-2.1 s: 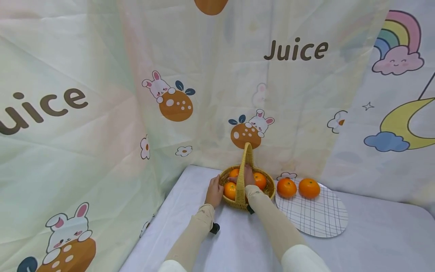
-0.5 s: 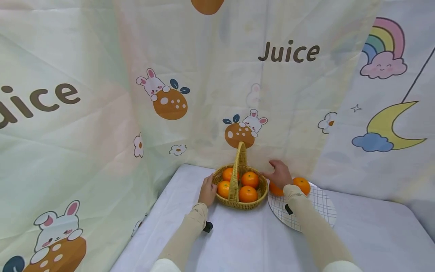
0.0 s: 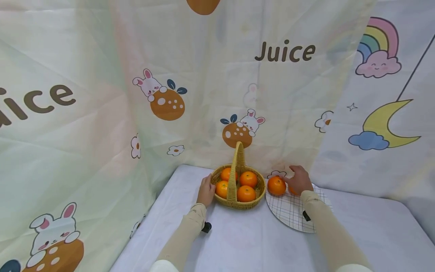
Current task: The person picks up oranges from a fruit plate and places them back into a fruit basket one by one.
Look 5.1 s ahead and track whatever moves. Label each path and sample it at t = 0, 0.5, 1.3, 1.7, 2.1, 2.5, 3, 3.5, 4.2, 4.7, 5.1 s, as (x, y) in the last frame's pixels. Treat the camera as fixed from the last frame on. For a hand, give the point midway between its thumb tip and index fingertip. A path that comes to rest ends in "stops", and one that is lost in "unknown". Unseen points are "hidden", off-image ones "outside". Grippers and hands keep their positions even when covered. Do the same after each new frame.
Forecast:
orange: (295, 187) (295, 187) (298, 184) (298, 183) (299, 179) (289, 169) (268, 168) (245, 171) (238, 172) (237, 175) (236, 175)
right hand: (288, 173) (297, 179) (298, 185) (300, 184) (300, 178) (291, 169) (268, 167) (245, 171) (238, 173) (236, 175) (236, 176)

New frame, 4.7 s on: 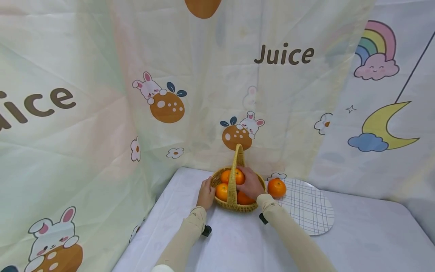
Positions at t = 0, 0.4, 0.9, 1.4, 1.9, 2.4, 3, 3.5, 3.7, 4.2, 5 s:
orange: (277, 188) (277, 188) (277, 188) (277, 188) (277, 188) (277, 188) (277, 188) (277, 187) (277, 186) (278, 185) (272, 179)
right hand: (236, 177) (236, 178) (236, 178) (240, 175) (254, 174) (269, 176) (278, 182) (278, 186) (278, 186) (280, 185) (273, 178)

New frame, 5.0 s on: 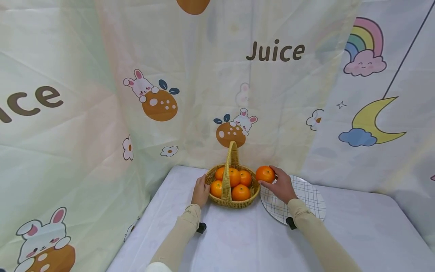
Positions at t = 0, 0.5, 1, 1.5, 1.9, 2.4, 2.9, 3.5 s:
orange: (265, 175) (256, 176) (251, 179) stops
right hand: (266, 174) (257, 176) (252, 178) (251, 181) (251, 180) (253, 179) (253, 179) (259, 179)

